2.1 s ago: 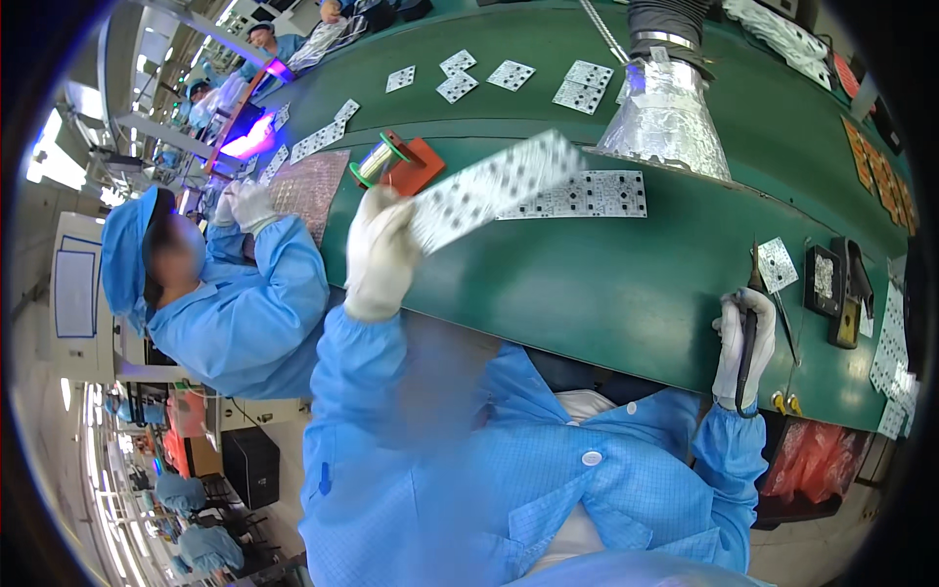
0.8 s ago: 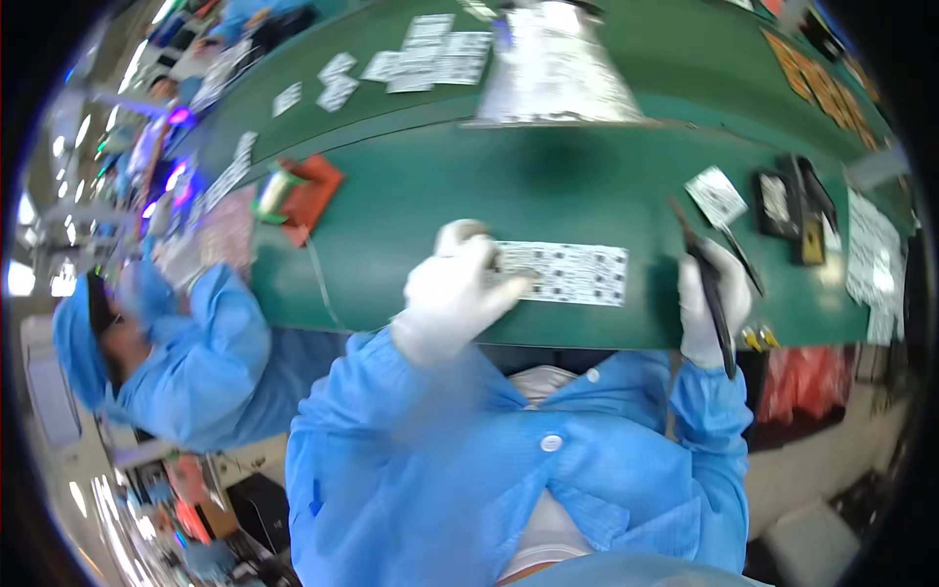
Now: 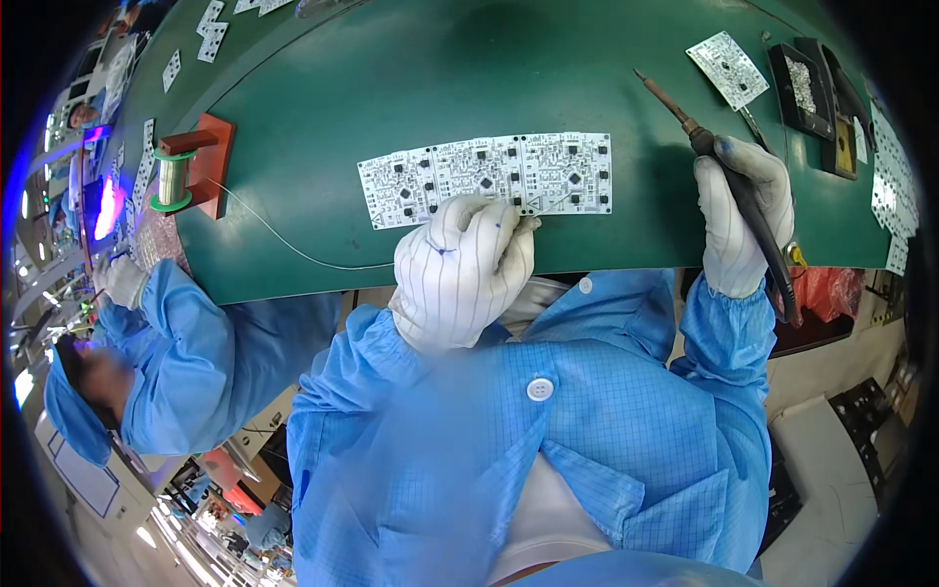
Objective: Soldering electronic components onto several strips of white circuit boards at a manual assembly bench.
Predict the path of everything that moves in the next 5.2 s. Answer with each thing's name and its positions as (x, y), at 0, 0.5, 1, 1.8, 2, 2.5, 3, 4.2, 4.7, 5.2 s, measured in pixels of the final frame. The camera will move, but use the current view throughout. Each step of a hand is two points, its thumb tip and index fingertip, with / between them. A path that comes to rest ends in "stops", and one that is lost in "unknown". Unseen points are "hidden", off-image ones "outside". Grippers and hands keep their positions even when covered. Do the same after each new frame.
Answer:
white circuit board strip: (484, 176) (479, 177) (479, 177) (547, 144) (554, 138) (556, 136) (563, 133) (550, 130) (537, 115) (525, 186)
black soldering iron: (729, 173) (727, 168) (731, 160) (747, 151) (753, 141) (754, 139) (754, 144) (749, 144) (745, 146) (842, 196)
thin silver solder wire: (301, 252) (300, 266) (272, 273) (274, 234) (271, 228) (271, 227) (268, 234) (271, 232) (271, 233) (257, 234)
left hand: (519, 223)/(510, 216) (505, 266)/(504, 260) (465, 276)/(460, 268) (385, 180)/(357, 181) (390, 171)/(363, 172) (388, 168)/(365, 167) (401, 173)/(372, 175) (395, 189)/(367, 174) (404, 175)/(374, 158) (381, 193)/(348, 199)
right hand: (702, 165)/(717, 149) (704, 160)/(716, 142) (709, 151)/(723, 134) (700, 137)/(720, 115) (720, 133)/(737, 112) (719, 133)/(736, 106) (716, 135)/(733, 102) (701, 138)/(732, 103) (695, 143)/(730, 100) (836, 163)/(844, 149)

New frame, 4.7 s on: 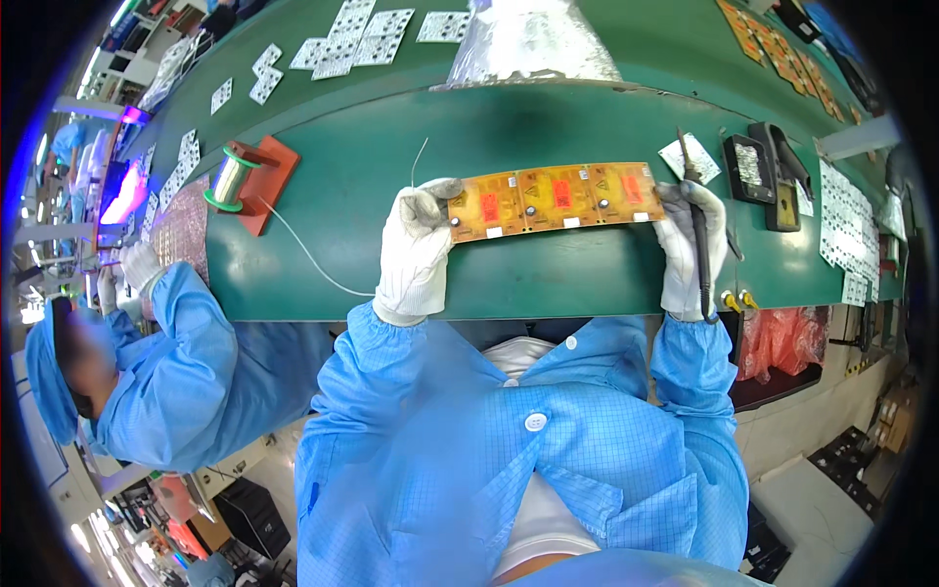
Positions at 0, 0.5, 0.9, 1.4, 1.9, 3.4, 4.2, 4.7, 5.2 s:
white circuit board strip: (558, 198) (547, 247) (548, 253) (451, 257) (332, 56) hidden (554, 9) hidden hidden
white circuit board strip: hidden hidden hidden hidden hidden hidden (760, 31) (758, 130) (637, 193)
black soldering iron: (697, 217) (778, 241) (802, 187) (793, 165) stops
thin silver solder wire: (314, 261) (309, 266) (308, 260) (266, 263) hidden (268, 228) (289, 224) (293, 217) (284, 294)
left hand: (455, 230)/(433, 213) (440, 239)/(411, 239) (440, 259)/(418, 253) (362, 262)/(336, 268) (297, 98)/(283, 95) (423, 85)/(405, 86) (393, 42)/(378, 41) (390, 57)/(373, 54) (464, 218)/(435, 207)
right hand: (662, 220)/(688, 186) (769, 217)/(777, 205) (818, 184)/(812, 188) (736, 198)/(744, 180) (694, 200)/(699, 186) (737, 46)/(753, 49) (774, 36)/(782, 43) (825, 147)/(807, 146) (659, 268)/(646, 251)

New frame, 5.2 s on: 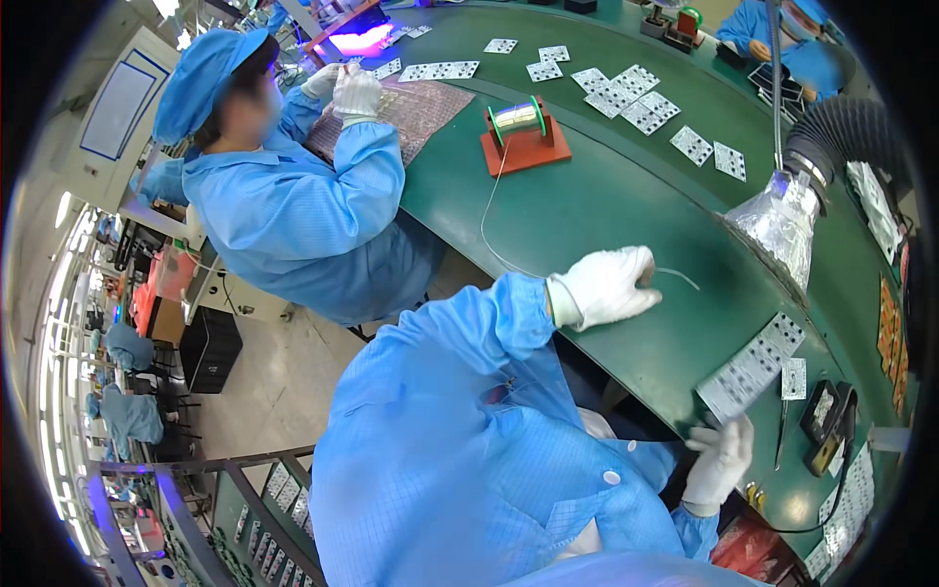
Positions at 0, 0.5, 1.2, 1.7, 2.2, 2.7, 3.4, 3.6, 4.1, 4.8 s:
white circuit board strip: (753, 367) (707, 334) stops
thin silver solder wire: (484, 232) (505, 242) stops
left hand: (654, 299)/(638, 276) (671, 338)/(654, 305) (670, 336)/(653, 309) (670, 338)/(652, 311) (670, 338)/(654, 310) (669, 339)/(656, 308) (671, 338)/(650, 314) stops
right hand: (734, 424)/(728, 410) (739, 401)/(737, 393) (734, 401)/(735, 392) stops

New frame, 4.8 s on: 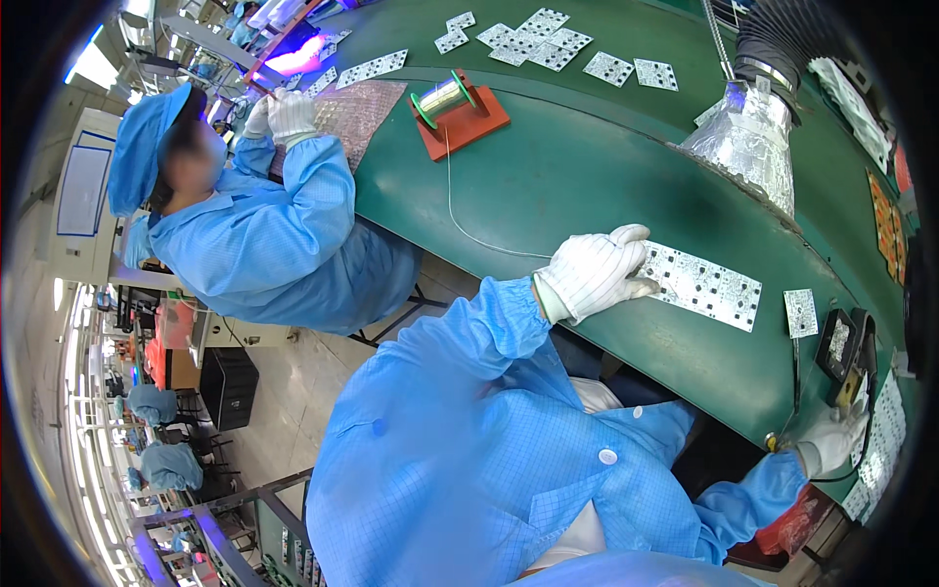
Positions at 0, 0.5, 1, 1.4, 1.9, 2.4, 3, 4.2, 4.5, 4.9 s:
white circuit board strip: (697, 285) (680, 288) (678, 284) (678, 286) (677, 287) (677, 287) (696, 287) stops
black soldering iron: (869, 343) (869, 343) (816, 369) (782, 357) (778, 359) (775, 348) (781, 339) (782, 336) (779, 334) (779, 346)
thin silver solder wire: (456, 225) (468, 233) (512, 229) (527, 230) (508, 242) (470, 224) (498, 199) (501, 198) (520, 191) (498, 193)
left hand: (649, 290)/(623, 264) (631, 278)/(618, 259) (645, 298)/(649, 289) (654, 327)/(659, 318) (612, 379)/(617, 366) (606, 288)/(605, 288) (617, 231)/(606, 229) (610, 241)/(585, 227) (610, 266)/(583, 246) (610, 255)/(585, 233)
right hand: (852, 409)/(860, 398) (859, 441)/(875, 432) (810, 378)/(821, 368) (769, 364)/(779, 359) (771, 364)/(782, 359) (778, 355)/(788, 342) (765, 337)/(778, 330) (759, 332)/(783, 318) stops

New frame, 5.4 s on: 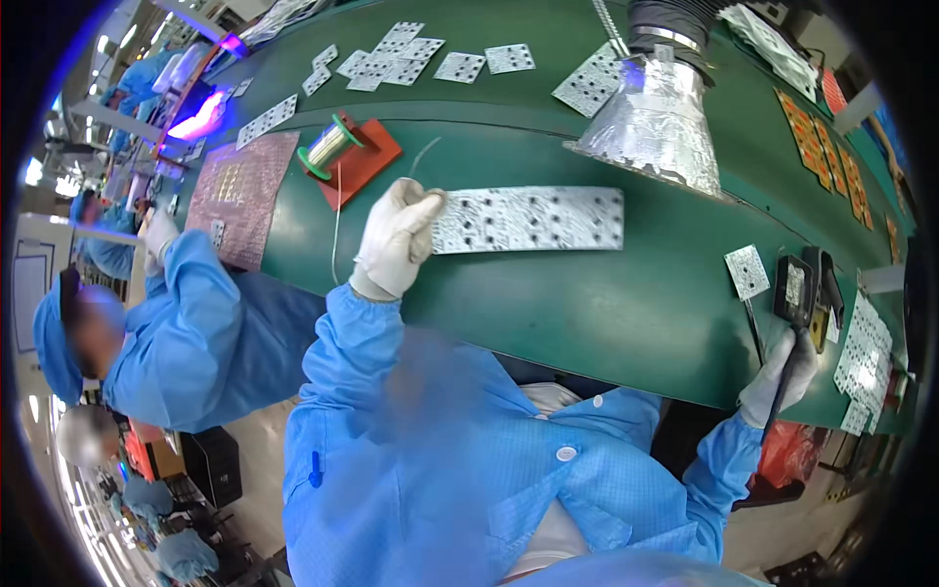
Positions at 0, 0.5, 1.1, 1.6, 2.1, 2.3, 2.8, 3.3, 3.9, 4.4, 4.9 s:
white circuit board strip: (525, 219) (584, 154) (585, 157) (583, 159) (568, 179) (503, 195) (463, 140) (590, 81) (711, 107) hidden hidden
white circuit board strip: hidden hidden hidden hidden (813, 225) (761, 281) (670, 294) (658, 309) (657, 309) (617, 292) (619, 295)
black soldering iron: (794, 349) (842, 274) hidden hidden (876, 267) (837, 310) (748, 324) (749, 324) (747, 322) (754, 328) (799, 357)
thin silver solder wire: (336, 235) (349, 207) (351, 228) (355, 228) (352, 232) (328, 241) (422, 182) (518, 135) (456, 220) (400, 285) (456, 280)
left hand: (437, 196)/(428, 205) (520, 119)/(496, 121) (546, 151)/(517, 138) (552, 161)/(527, 146) (519, 165)/(504, 153) (454, 171)/(449, 163) (375, 145)/(369, 137) (552, 71)/(555, 56) (518, 142)/(498, 159) (572, 303)/(569, 295) (593, 318)/(598, 315)
right hand: (786, 334)/(799, 329) (833, 241)/(835, 230) (808, 154)/(817, 153) unknown

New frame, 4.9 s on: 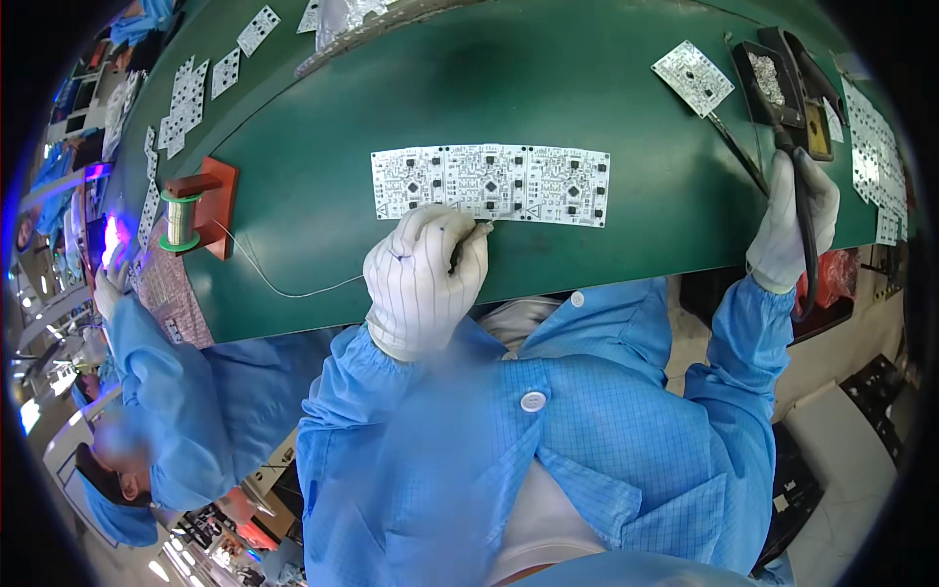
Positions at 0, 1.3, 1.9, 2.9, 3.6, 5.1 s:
white circuit board strip: (490, 182) (491, 178) (491, 179) (557, 179) stops
black soldering iron: (795, 169) (673, 232) (663, 269) (809, 154) (719, 200) (794, 148)
thin silver solder wire: (279, 292) (306, 267) (278, 292) (286, 288) (267, 304) (258, 310)
left hand: (469, 228)/(466, 223) (526, 249)/(517, 243) (445, 233)/(436, 237) (480, 247)/(469, 247) (446, 248)/(435, 252) (429, 226)/(414, 231)
right hand: (777, 160)/(794, 153) (659, 254)/(662, 226) (649, 286)/(652, 261) (804, 167)/(815, 161) (706, 206)/(714, 187) (769, 155)/(776, 132)

